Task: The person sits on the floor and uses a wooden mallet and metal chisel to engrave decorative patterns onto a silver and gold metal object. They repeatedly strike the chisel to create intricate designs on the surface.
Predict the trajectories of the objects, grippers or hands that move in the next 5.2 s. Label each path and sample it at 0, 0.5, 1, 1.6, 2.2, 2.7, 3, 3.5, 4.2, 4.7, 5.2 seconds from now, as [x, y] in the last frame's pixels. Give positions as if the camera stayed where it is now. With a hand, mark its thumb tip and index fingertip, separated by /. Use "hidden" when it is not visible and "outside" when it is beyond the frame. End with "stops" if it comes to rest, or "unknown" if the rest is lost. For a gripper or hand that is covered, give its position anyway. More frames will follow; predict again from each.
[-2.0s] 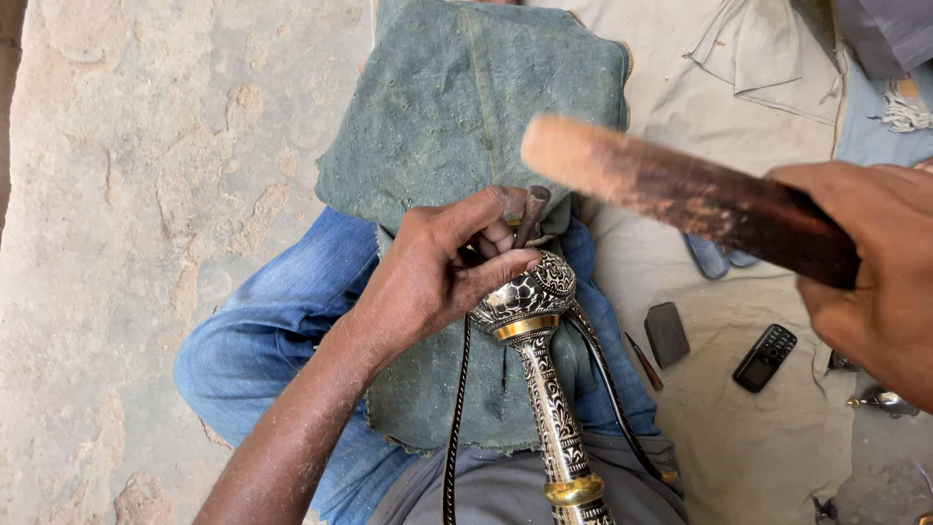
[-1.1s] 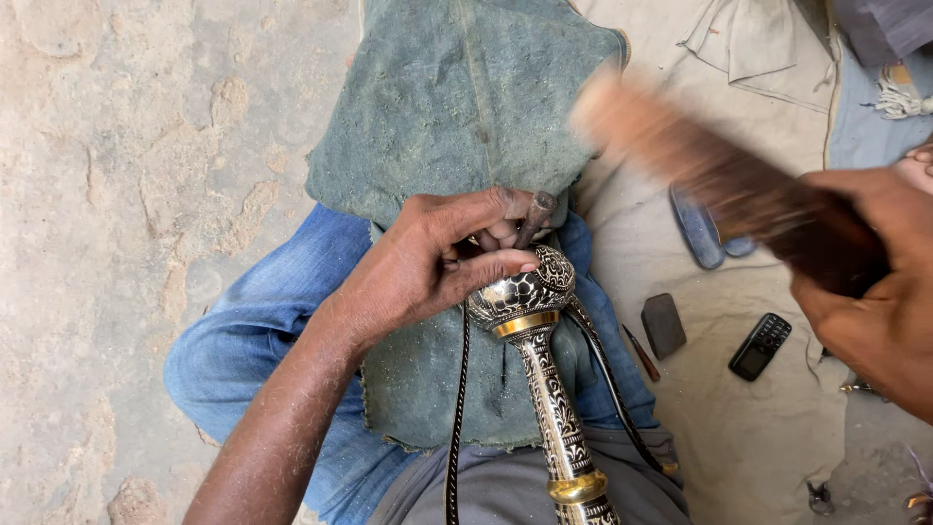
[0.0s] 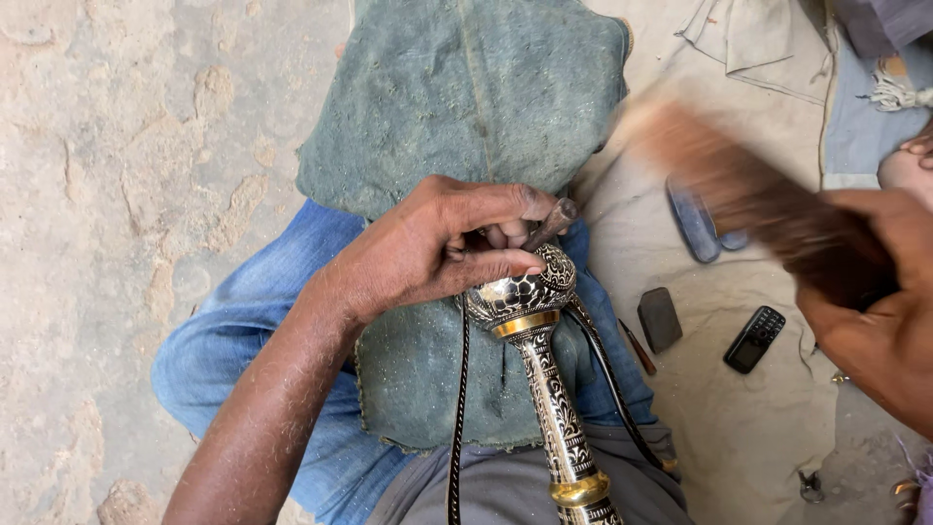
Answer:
wooden mallet stick: [758, 197] [883, 158] [736, 253] [879, 158] [725, 215] [861, 183] [841, 234] [844, 260] [775, 340] [825, 337] [740, 353]
metal chisel: [550, 227] [556, 231] [558, 237] [572, 217] [564, 213] [513, 225] [577, 209] [563, 214] [616, 258] [620, 261] [619, 266]
left hand: [536, 272]/[561, 213] [542, 275]/[569, 219] [549, 273]/[579, 215] [556, 265]/[583, 211] [555, 262]/[579, 211] [545, 260]/[510, 240] [564, 262]/[582, 204] [560, 264]/[572, 212] [590, 287]/[633, 235] [589, 293]/[641, 237] [585, 297]/[647, 247]
right hand: [803, 260]/[819, 207] [809, 285]/[819, 234] [809, 297]/[807, 262] [805, 296]/[807, 245] [804, 280]/[798, 236] [767, 314]/[781, 278] [746, 344]/[768, 305] [751, 355]/[770, 311] [713, 423]/[746, 360] [724, 410]/[757, 366] [712, 417]/[748, 370]

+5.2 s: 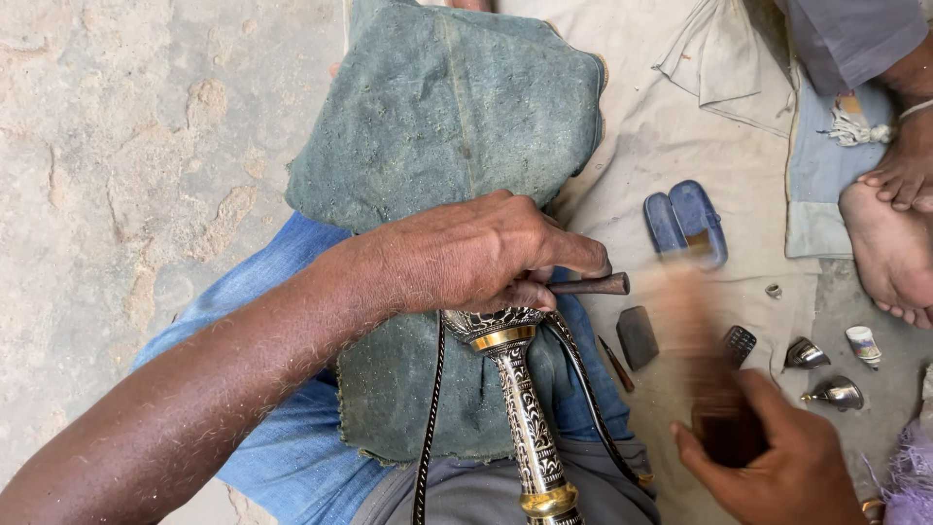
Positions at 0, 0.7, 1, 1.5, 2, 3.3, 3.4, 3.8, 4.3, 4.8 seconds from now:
wooden mallet stick: [704, 372] [702, 378] [771, 394] [818, 404] [693, 392] [750, 411] [707, 404] [688, 383] [741, 361] [814, 413]
metal chisel: [586, 286] [587, 296] [588, 299] [590, 303] [590, 307] [592, 313] [592, 313] [585, 273] [583, 284] [585, 297]
left hand: [554, 314]/[612, 269] [552, 320]/[621, 285] [556, 321]/[623, 286] [556, 323]/[624, 294] [554, 328]/[619, 298] [556, 325]/[609, 308] [553, 324]/[609, 306] [553, 303]/[599, 265] [555, 310]/[607, 271] [542, 312]/[591, 288]
right hand: [678, 433]/[711, 388] [683, 444]/[713, 411] [683, 455]/[721, 414] [678, 440]/[710, 410] [680, 456]/[717, 423] [662, 464]/[685, 432] [662, 460]/[686, 436] [629, 448]/[651, 406] [670, 439]/[700, 386] [684, 429]/[709, 413]

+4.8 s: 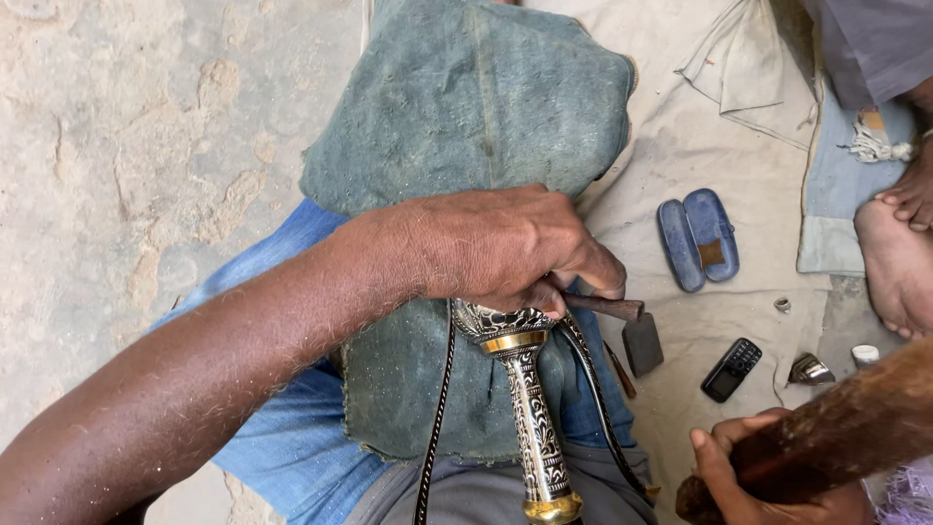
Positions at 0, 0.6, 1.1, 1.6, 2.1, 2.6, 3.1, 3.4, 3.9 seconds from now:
wooden mallet stick: [824, 435] [745, 373] [777, 289] [718, 239] [662, 212] [676, 270] [672, 246] [675, 184] [686, 256]
metal chisel: [601, 305] [531, 229] [501, 260] [495, 261] [498, 264] [503, 277] [504, 269] [503, 264] [504, 274]
left hand: [556, 318]/[607, 296] [528, 281]/[540, 239] [532, 296]/[491, 273] [525, 298]/[496, 261] [524, 293]/[498, 259] [524, 291]/[499, 264] [525, 291]/[503, 245] [524, 293]/[503, 247] [524, 292]/[505, 254]
right hand: [688, 442]/[715, 427] [665, 423]/[684, 384] [785, 355]/[790, 305] [842, 294]/[816, 199] [801, 300]/[774, 189] [777, 301]/[745, 195] [782, 292]/[763, 188] [783, 291]/[750, 191] [741, 308]/[700, 239]

